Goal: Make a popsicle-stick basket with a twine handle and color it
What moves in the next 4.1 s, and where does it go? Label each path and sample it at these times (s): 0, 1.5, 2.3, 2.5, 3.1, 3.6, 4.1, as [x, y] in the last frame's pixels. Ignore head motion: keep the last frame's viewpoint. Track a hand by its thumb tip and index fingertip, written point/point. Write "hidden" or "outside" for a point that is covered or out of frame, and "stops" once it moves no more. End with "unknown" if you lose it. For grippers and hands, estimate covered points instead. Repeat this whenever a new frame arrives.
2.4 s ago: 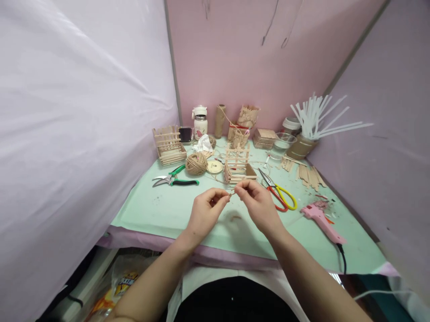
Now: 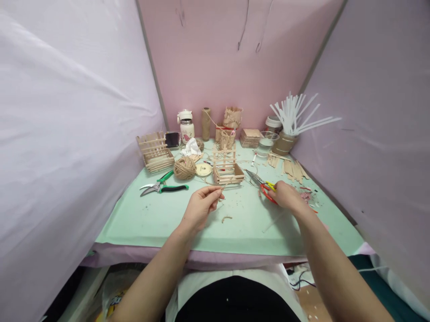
red and yellow scissors: [263, 185] [256, 226] [265, 182] stops
short length of twine: [222, 189] [229, 197] [230, 194] [228, 193] [231, 194] stops
left hand: [224, 189]/[224, 190] [231, 198]/[230, 203] [232, 196]/[230, 194] stops
right hand: [268, 191]/[273, 192] [249, 233]/[263, 238] [266, 186]/[271, 187] [265, 185]/[269, 185] [235, 195]/[230, 194] [233, 195]/[230, 198] [236, 194]/[232, 191]

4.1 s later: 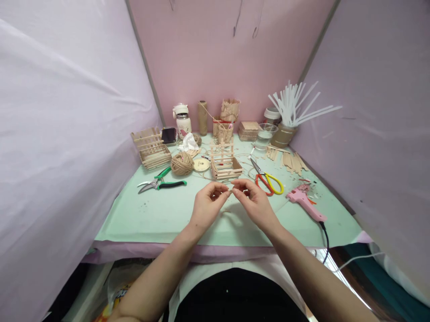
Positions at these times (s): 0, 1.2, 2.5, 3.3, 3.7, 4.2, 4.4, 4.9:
short length of twine: [231, 189] [229, 193] [232, 185] [244, 183] [240, 188] [245, 193] [245, 194] [247, 198]
left hand: [230, 191]/[228, 191] [222, 188]/[220, 185] [229, 175]/[217, 170] [235, 180]/[227, 178] [243, 191]/[242, 193] [247, 199]/[243, 202] stops
right hand: [233, 189]/[230, 186] [235, 197]/[235, 197] [243, 196]/[240, 198] [251, 186]/[249, 192] [247, 191]/[242, 196] [246, 199]/[246, 205] [246, 199]/[247, 204] [248, 202]/[251, 207]

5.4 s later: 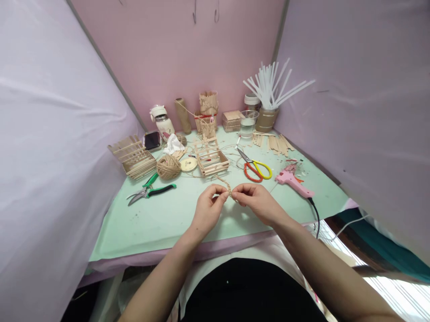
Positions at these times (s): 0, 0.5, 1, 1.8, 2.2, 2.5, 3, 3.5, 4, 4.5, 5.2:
red and yellow scissors: [251, 163] [251, 163] [251, 163] [251, 163] [251, 163] [251, 163] [251, 164] [260, 171] [244, 203] [242, 206] [254, 180]
short length of twine: [228, 186] [230, 185] [231, 194] [229, 191] [225, 186] [227, 183] [215, 184] [205, 179] [202, 178] [206, 179] [210, 179]
left hand: [228, 192]/[228, 195] [228, 193]/[229, 196] [230, 195]/[229, 199] [233, 198]/[230, 201] [228, 191]/[227, 193] [230, 193]/[227, 193] [219, 182]/[213, 185] [211, 180]/[208, 178] [210, 176]/[206, 176] [218, 179]/[214, 179] [221, 179]/[217, 178]
right hand: [230, 193]/[234, 198] [234, 192]/[234, 197] [230, 194]/[235, 200] [232, 196]/[234, 200] [235, 188]/[233, 190] [231, 195]/[231, 201] [253, 173]/[257, 171] [258, 179]/[263, 178] [243, 219]/[247, 211] [237, 215]/[246, 213] [245, 184]/[253, 189]

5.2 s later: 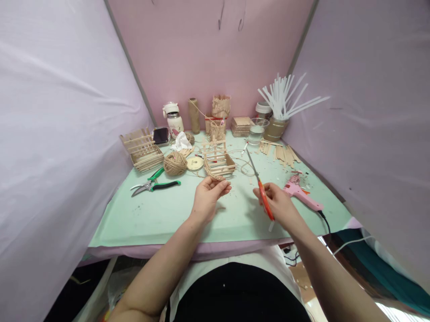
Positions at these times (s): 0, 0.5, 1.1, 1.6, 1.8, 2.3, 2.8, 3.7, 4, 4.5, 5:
red and yellow scissors: [261, 186] [252, 175] stops
short length of twine: [219, 180] [229, 173] [231, 147] [232, 151] [233, 154] [236, 158] [221, 182] [231, 189] [231, 197] [237, 194] [239, 195]
popsicle-stick basket: [218, 162] [218, 162] [218, 162] [221, 158] [221, 161] [219, 160] [221, 171] stops
left hand: [231, 181]/[225, 180] [240, 178]/[234, 176] [224, 149]/[228, 146] [224, 158]/[231, 153] [225, 159]/[234, 154] [231, 179]/[224, 174] [216, 183]/[216, 175] [226, 191]/[222, 196] [241, 195]/[235, 191] [245, 190]/[242, 191] [247, 191]/[243, 192]
right hand: [252, 189]/[258, 195] [252, 173]/[251, 174] [235, 151]/[237, 152] [235, 153]/[235, 155] [236, 155]/[236, 156] [239, 162]/[240, 162] [224, 198]/[225, 173] [238, 183]/[236, 183] [238, 188]/[237, 187] [251, 191]/[246, 186] [249, 190]/[245, 190]

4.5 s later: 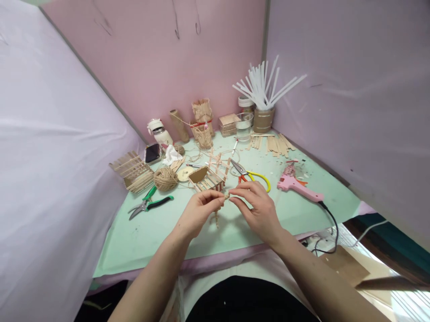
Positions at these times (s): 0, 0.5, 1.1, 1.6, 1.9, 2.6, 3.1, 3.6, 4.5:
short length of twine: [220, 204] [222, 205] [226, 208] [231, 212] [226, 212] [210, 200] [210, 206] stops
pink hot glue gun: [297, 187] [297, 187] [297, 187] [297, 187] [297, 187] [296, 182] [264, 197] [251, 194] [251, 194]
left hand: [227, 198]/[226, 199] [229, 199]/[227, 200] [235, 196]/[232, 199] [238, 198]/[237, 200] [233, 196]/[232, 198] [210, 201]/[214, 202] [210, 205]/[214, 205] stops
right hand: [233, 198]/[227, 193] [231, 198]/[227, 198] [235, 195]/[232, 196] [239, 195]/[234, 195] [249, 192]/[245, 183] [294, 183]/[298, 180] [262, 201]/[255, 205] [252, 200]/[250, 202] [251, 199]/[247, 197]

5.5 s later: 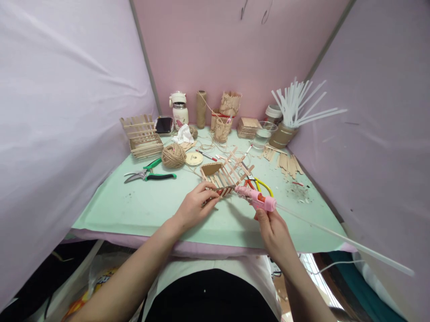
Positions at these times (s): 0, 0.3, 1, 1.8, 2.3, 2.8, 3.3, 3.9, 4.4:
short length of twine: [218, 198] [218, 197] [212, 191] [242, 186] [242, 182] [240, 184] [238, 185] stops
popsicle-stick basket: [222, 176] [222, 176] [234, 180] stops
pink hot glue gun: [259, 199] [258, 200] [308, 204] [309, 214] stops
left hand: [217, 199]/[220, 199] [217, 199]/[220, 199] [221, 182]/[221, 184] [239, 183]/[231, 184] [240, 182]/[234, 185] [237, 183]/[236, 183] [236, 182]/[236, 184] [236, 184]/[236, 189] [234, 187]/[238, 188]
right hand: [258, 206]/[251, 210] [258, 205]/[253, 218] [305, 207]/[305, 208] [251, 189]/[250, 187] [246, 183]/[241, 182] [250, 183]/[246, 180] [248, 188]/[246, 186] [243, 189]/[241, 188] [241, 190]/[238, 189]

